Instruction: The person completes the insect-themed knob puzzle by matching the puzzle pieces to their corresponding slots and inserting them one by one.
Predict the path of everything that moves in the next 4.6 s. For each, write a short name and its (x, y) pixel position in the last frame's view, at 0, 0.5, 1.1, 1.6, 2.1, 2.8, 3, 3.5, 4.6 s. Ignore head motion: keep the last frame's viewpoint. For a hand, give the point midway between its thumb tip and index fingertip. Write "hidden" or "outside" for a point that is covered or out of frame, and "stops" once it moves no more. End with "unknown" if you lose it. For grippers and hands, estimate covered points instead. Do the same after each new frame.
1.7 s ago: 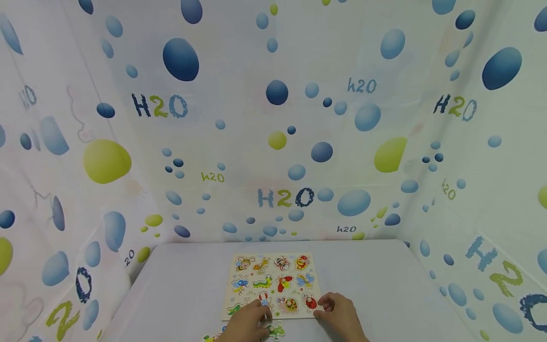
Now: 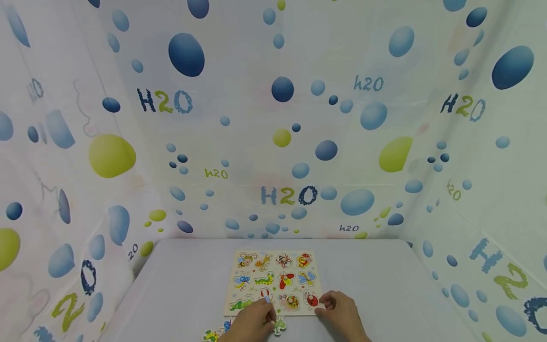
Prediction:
green grasshopper puzzle piece: (277, 326) (271, 317) (260, 309) (254, 307) (248, 305) (245, 304) stops
left hand: (268, 323) (262, 315) (251, 308) (245, 305) (239, 302) (235, 302) (236, 302) (238, 302) (244, 317)

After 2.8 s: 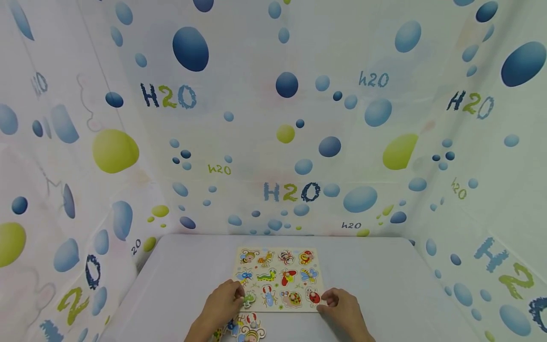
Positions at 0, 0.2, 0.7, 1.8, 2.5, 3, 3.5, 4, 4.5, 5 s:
striped bee puzzle piece: (251, 335) (251, 335) (251, 335) (251, 335) (251, 335) (254, 336) (253, 335) (246, 322) (242, 305) (239, 288)
left hand: (238, 298) (239, 298) (241, 298) (246, 313) (244, 341) (243, 340) (241, 336) (239, 320) (235, 306) (232, 291)

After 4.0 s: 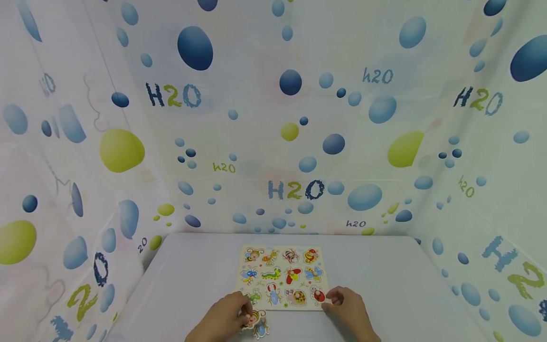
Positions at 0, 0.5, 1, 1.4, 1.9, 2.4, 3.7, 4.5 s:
striped bee puzzle piece: (251, 319) (247, 303) (244, 286) (243, 276) (245, 268) (245, 262) (251, 255) (253, 254)
left hand: (244, 318) (240, 303) (237, 289) (233, 278) (236, 269) (236, 263) (242, 255) (243, 253)

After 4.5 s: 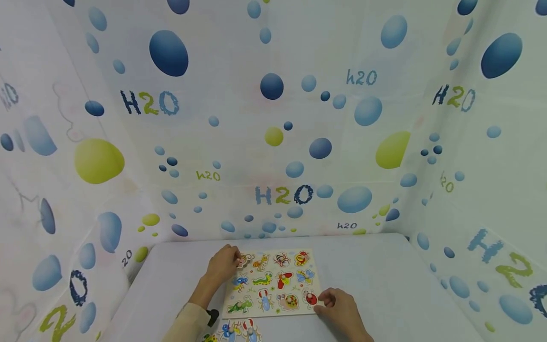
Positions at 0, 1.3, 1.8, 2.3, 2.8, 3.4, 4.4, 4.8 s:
left hand: (233, 260) (237, 260) (238, 260) (237, 260) (235, 263) (230, 269) (236, 290) (238, 300)

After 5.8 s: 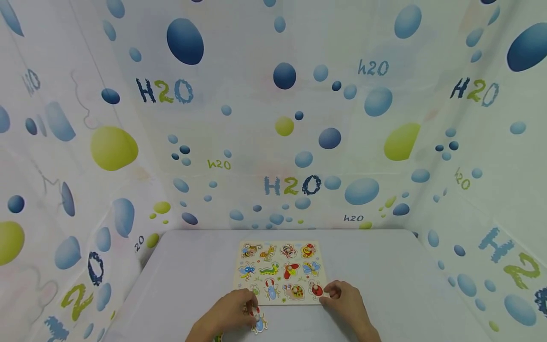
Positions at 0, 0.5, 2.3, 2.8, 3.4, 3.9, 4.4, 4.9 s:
blue and red stag beetle puzzle piece: (259, 322) (259, 322) (262, 308) (266, 302) (268, 297) (269, 294) stops
left hand: (251, 315) (252, 319) (256, 307) (260, 300) (262, 295) (263, 292) stops

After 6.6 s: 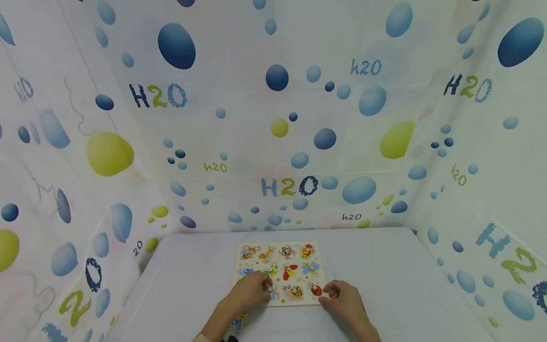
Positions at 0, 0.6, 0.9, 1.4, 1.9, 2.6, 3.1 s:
left hand: (264, 292) (253, 298) (246, 305) (240, 311) (235, 318) (233, 318) (232, 315)

